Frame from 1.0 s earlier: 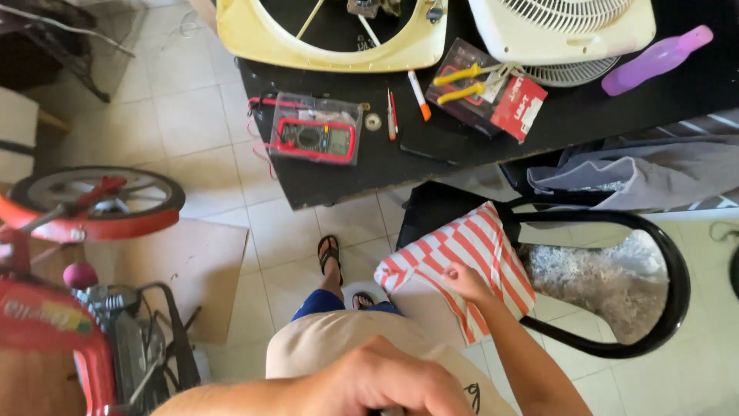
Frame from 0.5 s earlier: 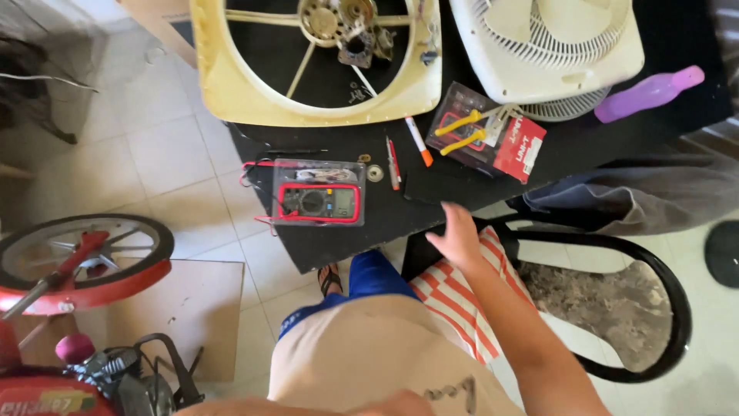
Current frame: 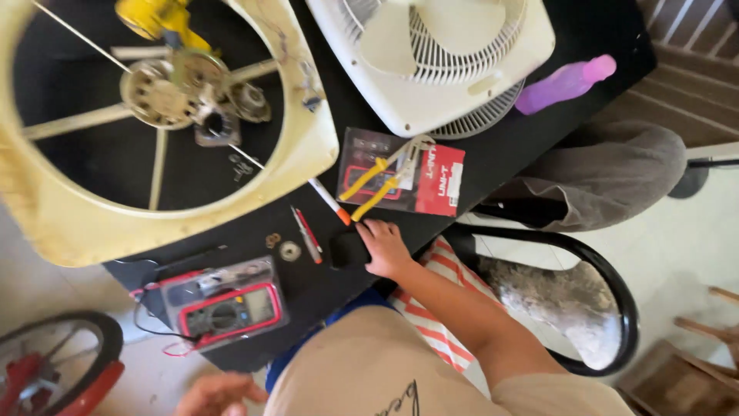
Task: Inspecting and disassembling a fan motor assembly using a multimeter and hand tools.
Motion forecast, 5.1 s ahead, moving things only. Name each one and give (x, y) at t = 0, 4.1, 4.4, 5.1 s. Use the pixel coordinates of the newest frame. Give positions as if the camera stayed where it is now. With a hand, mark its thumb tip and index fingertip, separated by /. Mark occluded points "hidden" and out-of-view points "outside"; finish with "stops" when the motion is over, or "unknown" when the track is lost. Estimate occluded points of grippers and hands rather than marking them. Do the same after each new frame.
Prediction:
silver utility knife: hidden hidden (301, 324) (357, 357)
right hand: (369, 264)/(358, 224) (382, 251)/(383, 251) (374, 265)/(374, 257) (379, 268)/(377, 262)

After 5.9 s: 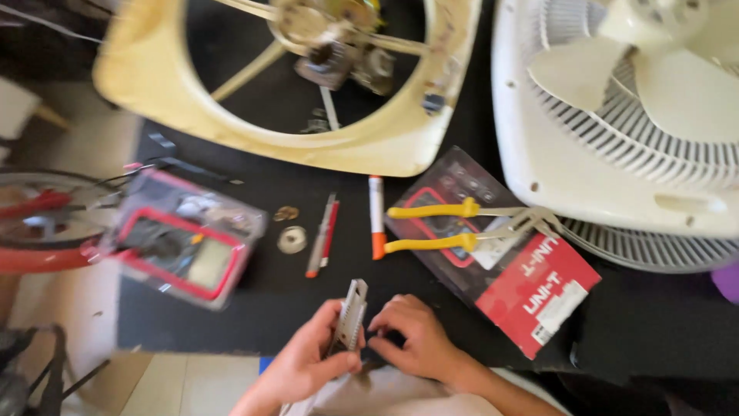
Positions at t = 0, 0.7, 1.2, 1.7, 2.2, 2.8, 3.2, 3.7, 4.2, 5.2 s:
silver utility knife: (350, 320) (372, 219) (406, 224) (396, 236) (375, 241) (348, 255) (335, 263) (342, 266) (504, 330) (397, 339)
yellow-handled pliers: (471, 225) (471, 225) (471, 225) (464, 254) (450, 254) (435, 270) (421, 277) (425, 278) (624, 370) hidden
red and black UNI-T box: (494, 248) (494, 248) (483, 245) (499, 278) (510, 310) outside outside outside outside hidden
left hand: (360, 357)/(361, 319) (393, 239)/(382, 214) (411, 265)/(409, 218) (405, 277)/(396, 224) (390, 279)/(385, 245) (371, 289)/(379, 267) (353, 299)/(372, 277) (357, 305)/(375, 282) (531, 385)/(538, 341) (415, 374)/(414, 359)
right hand: (369, 336)/(375, 334) (517, 348)/(516, 338) (514, 311)/(530, 296) (550, 346)/(552, 319) (567, 375)/(555, 346) outside outside outside (564, 384)/(573, 332) unknown

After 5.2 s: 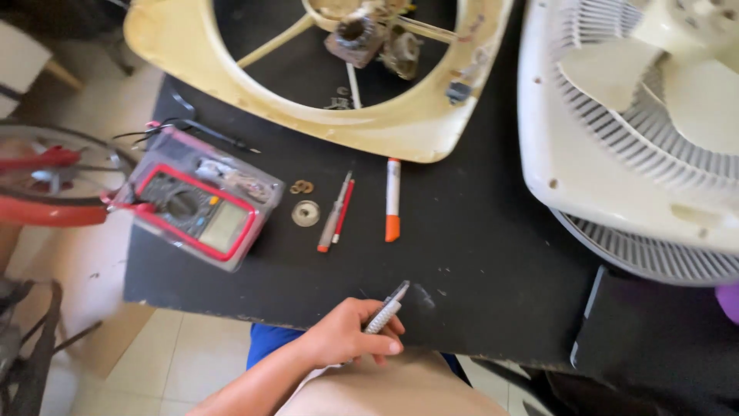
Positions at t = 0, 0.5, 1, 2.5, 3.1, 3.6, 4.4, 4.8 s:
silver utility knife: (385, 312) (381, 300) (347, 290) (242, 303) (280, 289) (290, 278) stops
white marker with orange cap: (393, 200) (393, 200) (393, 200) (345, 216) (353, 218) stops
left hand: (399, 346)/(399, 333) (394, 328)/(391, 321) (355, 315)/(357, 306) (237, 327)/(228, 317) (269, 312)/(277, 270) (281, 295)/(279, 259) (287, 288)/(284, 256) (293, 287)/(290, 258)

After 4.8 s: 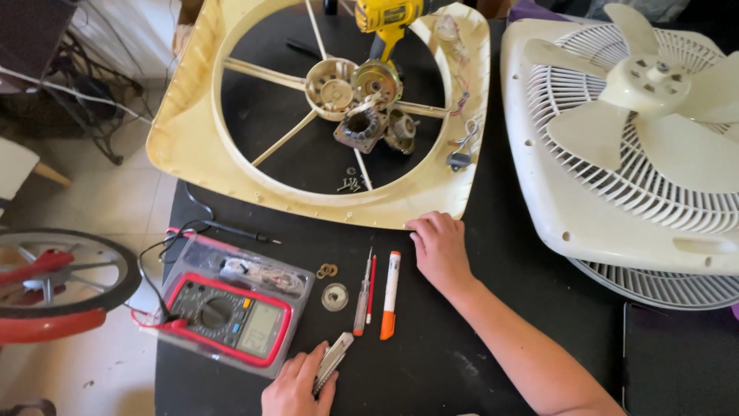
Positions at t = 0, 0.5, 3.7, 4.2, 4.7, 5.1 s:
right hand: (415, 234)/(408, 228) (424, 238)/(412, 239) (442, 239)/(441, 244) stops

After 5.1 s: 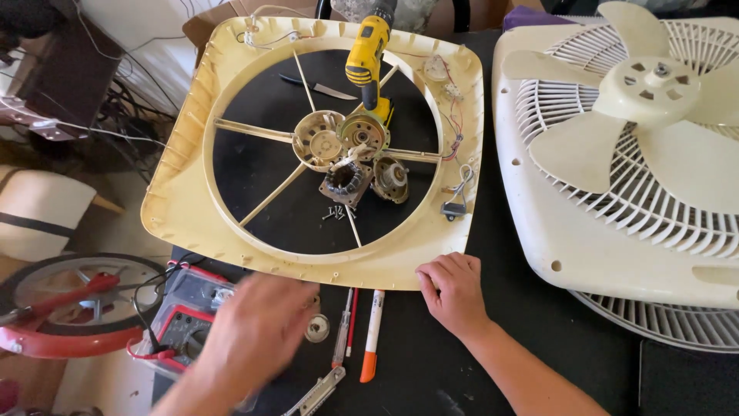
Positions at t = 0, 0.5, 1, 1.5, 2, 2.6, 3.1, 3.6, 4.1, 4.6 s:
square motor stator with windings: (345, 180) (347, 183) (346, 185) (347, 194) (350, 194) (346, 194) (349, 196) (348, 194) (351, 198) (357, 191)
left hand: (311, 307)/(314, 287) (353, 162)/(351, 155) (353, 163)/(352, 159) (352, 174)/(352, 167) (346, 181)/(344, 165) (339, 184)/(340, 169) (338, 178)/(343, 168) (332, 171)/(344, 170) (343, 178)/(347, 173) (376, 219)/(350, 171)
right hand: (422, 270)/(420, 277) (416, 272)/(418, 274) (383, 170)/(384, 165) (370, 159)/(370, 157) (373, 161)/(372, 159) (360, 174)/(357, 169) (363, 174)/(362, 171) (359, 176)/(361, 171) (361, 177)/(361, 173) (376, 168)/(371, 157)

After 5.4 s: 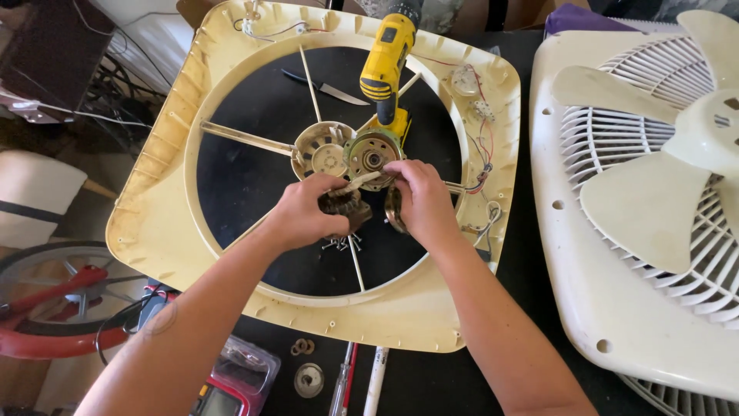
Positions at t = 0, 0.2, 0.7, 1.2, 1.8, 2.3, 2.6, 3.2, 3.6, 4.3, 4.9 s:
square motor stator with windings: (345, 207) (336, 203) (323, 182) (321, 178) (328, 189) (339, 196) (345, 200) (353, 198) (351, 197) (355, 206) (352, 219)
left hand: (345, 225)/(346, 184) (336, 210)/(341, 180) (314, 154)/(332, 153) (305, 142)/(342, 159) (312, 152)/(346, 168) (331, 165)/(346, 180) (340, 174)/(348, 187) (347, 174)/(353, 191) (347, 164)/(352, 186) (368, 228)/(347, 180) (363, 239)/(349, 187)
right hand: (397, 181)/(386, 173) (396, 183)/(387, 172) (390, 186)/(386, 177) (397, 184)/(391, 173) (373, 204)/(355, 178) (374, 199)/(361, 191) (374, 201)/(367, 198) (369, 210)/(376, 205) (368, 208)/(373, 203) (404, 184)/(406, 174) (380, 187)/(384, 179)

